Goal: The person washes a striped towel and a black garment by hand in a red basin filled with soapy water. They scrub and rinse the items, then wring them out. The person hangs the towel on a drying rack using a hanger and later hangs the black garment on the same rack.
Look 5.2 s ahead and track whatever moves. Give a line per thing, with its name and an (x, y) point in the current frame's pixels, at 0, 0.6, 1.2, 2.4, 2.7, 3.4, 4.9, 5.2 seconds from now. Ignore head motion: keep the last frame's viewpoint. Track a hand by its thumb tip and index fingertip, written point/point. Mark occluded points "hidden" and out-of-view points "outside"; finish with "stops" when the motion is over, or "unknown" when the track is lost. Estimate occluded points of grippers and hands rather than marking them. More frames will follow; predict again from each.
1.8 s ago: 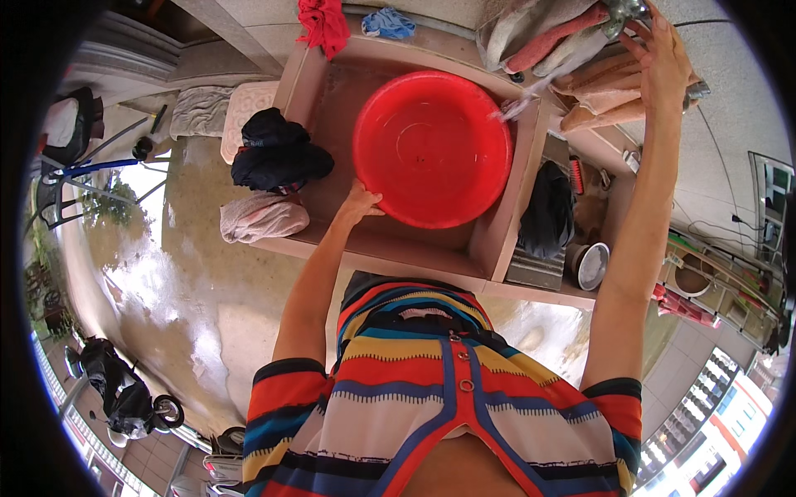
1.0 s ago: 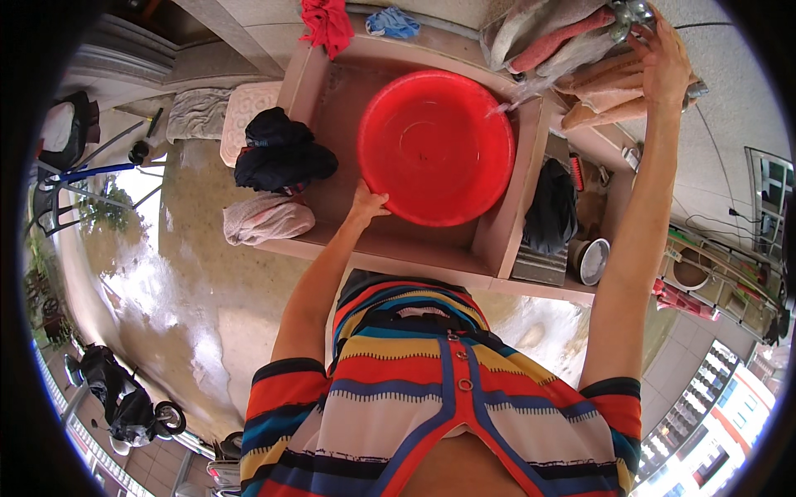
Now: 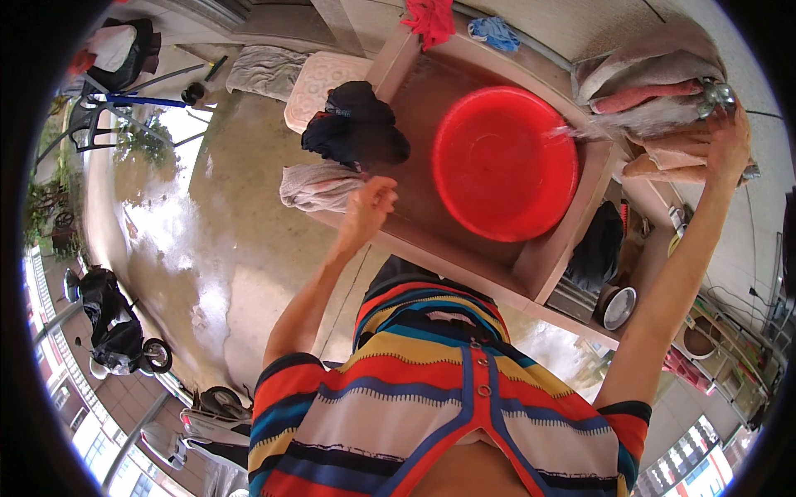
grey and orange striped towel: (321, 188) (321, 188) (321, 188) (498, 188) (517, 184) (506, 161) (496, 169) (496, 169)
left hand: (388, 196)/(392, 185) (315, 125)/(323, 110) (350, 107)/(363, 93) (477, 181)/(480, 170) (494, 171)/(497, 163) (491, 101)/(498, 102) (481, 162)/(479, 147) (484, 156)/(480, 154)
right hand: (739, 110)/(730, 92) (398, 169)/(394, 158) (353, 159)/(336, 136) (525, 190)/(532, 178) (543, 192)/(551, 177) (529, 243)/(532, 234) (520, 172)/(538, 153) (522, 161)/(538, 141)

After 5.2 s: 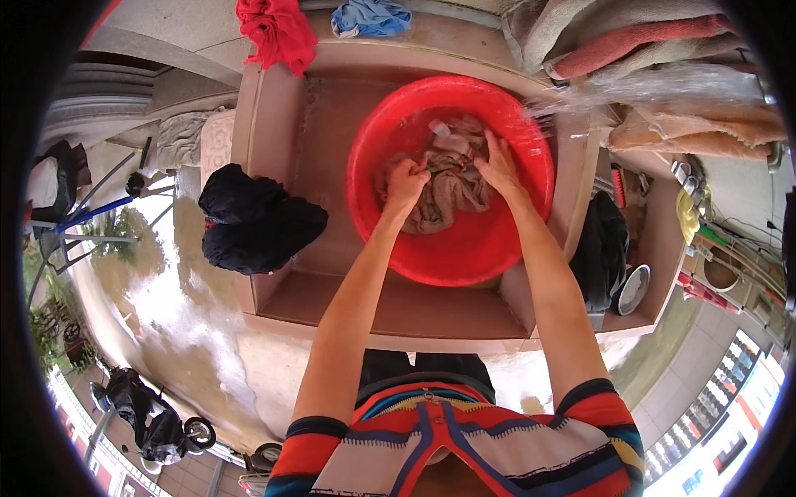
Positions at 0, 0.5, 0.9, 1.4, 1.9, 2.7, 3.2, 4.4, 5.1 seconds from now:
grey and orange striped towel: (448, 181) (447, 201) (477, 226) (448, 181) (445, 208) (447, 203) (449, 203) (450, 201) (450, 194)
left hand: (427, 172)/(421, 170) (426, 182)/(421, 179) (392, 253)/(398, 226) (399, 175)/(390, 156) (419, 191)/(424, 161) (424, 176)/(422, 163) (424, 172)/(412, 162) (421, 186)/(424, 164) (447, 167)/(460, 172)
right hand: (477, 158)/(489, 127) (489, 197)/(489, 188) (567, 218)/(567, 213) (497, 182)/(504, 169) (461, 203)/(466, 190) (492, 175)/(500, 170) (477, 170)/(478, 150) (458, 176)/(457, 146) (444, 132)/(458, 142)

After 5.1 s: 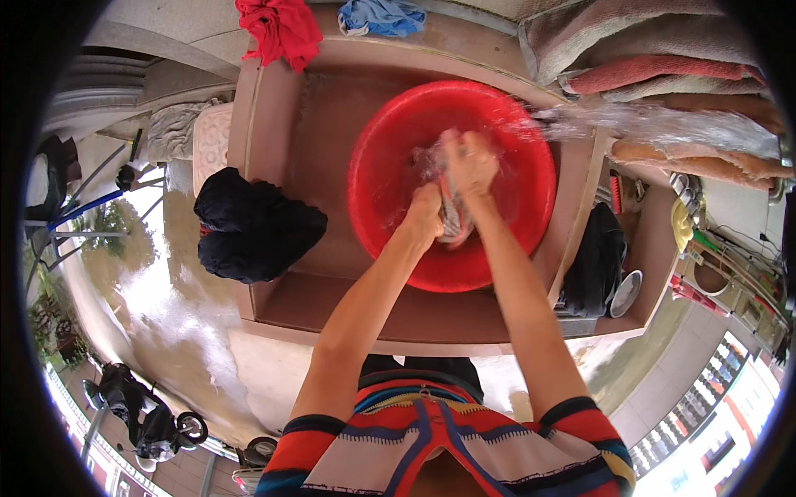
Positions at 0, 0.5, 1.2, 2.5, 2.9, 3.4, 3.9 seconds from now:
grey and orange striped towel: (450, 199) (447, 203) (501, 240) (436, 186) (433, 174) (446, 197) (437, 194)
left hand: (447, 171)/(460, 176) (420, 182)/(420, 161) (449, 247)/(452, 229) (417, 196)/(409, 162) (417, 144)/(425, 139) (434, 174)/(429, 170) (430, 146)/(413, 135)
right hand: (447, 136)/(460, 146) (476, 156)/(487, 142) (550, 250)/(545, 255) (437, 193)/(456, 152) (440, 185)/(442, 174) (464, 156)/(474, 160) (451, 154)/(454, 136)

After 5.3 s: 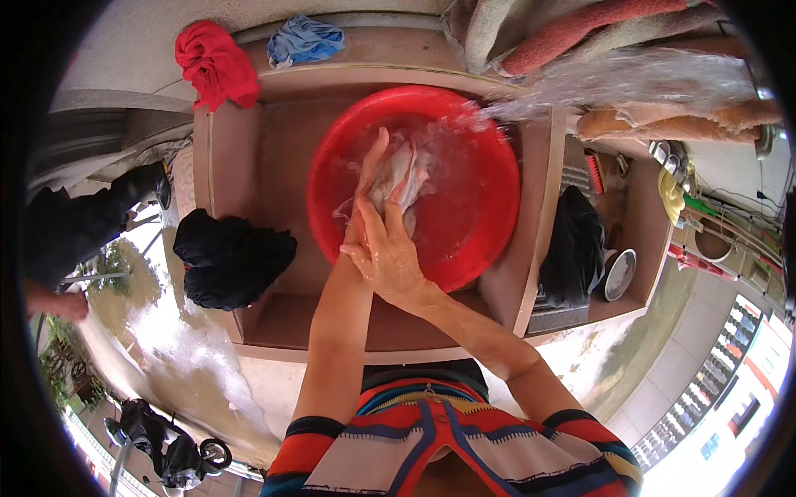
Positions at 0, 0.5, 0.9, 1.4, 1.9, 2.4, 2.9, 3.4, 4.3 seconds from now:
grey and orange striped towel: (398, 180) (405, 177) (408, 200) (403, 217) (405, 199) (415, 199) (453, 223) (429, 218) (441, 276)
left hand: (381, 143)/(418, 151) (371, 164)/(343, 143) (401, 160)/(391, 151) (388, 171)/(399, 171) (389, 199)/(388, 171) (378, 171)/(425, 153) (431, 176)/(446, 177) (466, 226)/(463, 205) (434, 273)/(470, 275)
right hand: (354, 235)/(367, 197) (438, 168)/(456, 140) (415, 163)/(425, 144) (382, 169)/(395, 170) (424, 190)/(423, 167) (440, 247)/(434, 248) (474, 272)/(518, 222) (440, 276)/(449, 243) (471, 179)/(453, 170)

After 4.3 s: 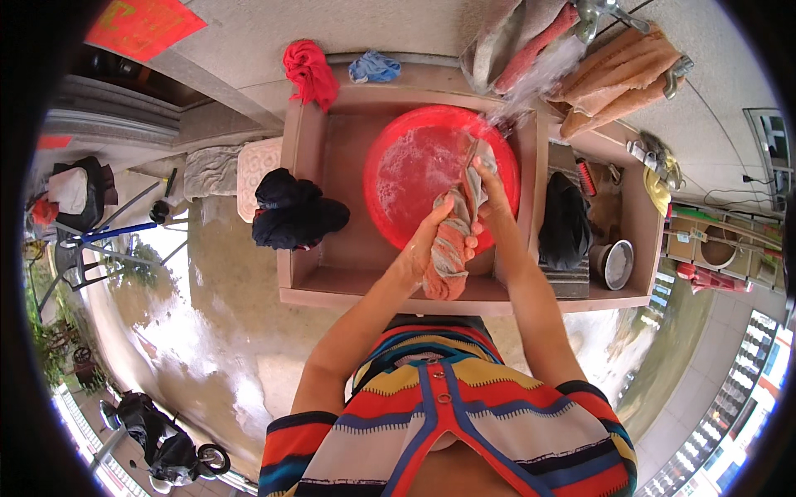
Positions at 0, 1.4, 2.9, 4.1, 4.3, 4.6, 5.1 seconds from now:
grey and orange striped towel: (458, 224) (456, 242) (460, 213) (467, 185) (474, 188) (486, 187) (481, 241)
metal faucet handle: (622, 15) (606, 5) (620, 19) stops
left hand: (452, 199)/(476, 208) (461, 203)/(486, 224) (473, 235)/(464, 214) (419, 155)/(424, 145) (452, 165)/(444, 154) (526, 262)/(528, 256) (526, 290)/(521, 283)
right hand: (476, 161)/(465, 161) (628, 19)/(643, 13) (479, 200)/(466, 174) (507, 199)/(527, 186) (517, 169)/(509, 168) (478, 176)/(489, 180) (457, 224)/(463, 220)

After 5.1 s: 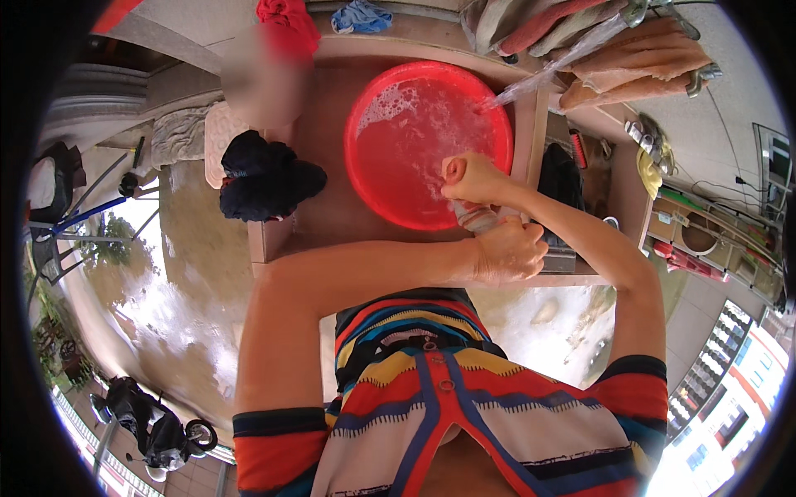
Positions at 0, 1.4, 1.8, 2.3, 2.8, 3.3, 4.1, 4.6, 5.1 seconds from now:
grey and orange striped towel: (475, 214) (461, 221) (459, 227) (424, 226) (426, 231) (418, 238) (475, 216) (501, 217) (453, 213)
metal faucet handle: (675, 17) (675, 17) (675, 17) outside outside outside stops
left hand: (521, 269)/(515, 261) (502, 252)/(495, 248) (491, 207)/(489, 209) (422, 203)/(453, 216) (432, 207)/(455, 223) (433, 196)/(443, 191) (453, 202)/(439, 181) (551, 276)/(546, 265) (513, 253)/(508, 246)
right hand: (449, 194)/(456, 189) (436, 198)/(437, 195) (451, 166)/(459, 162) outside outside (447, 233)/(431, 199) (530, 183)/(527, 188) (463, 166)/(480, 179) (413, 175)/(432, 183)

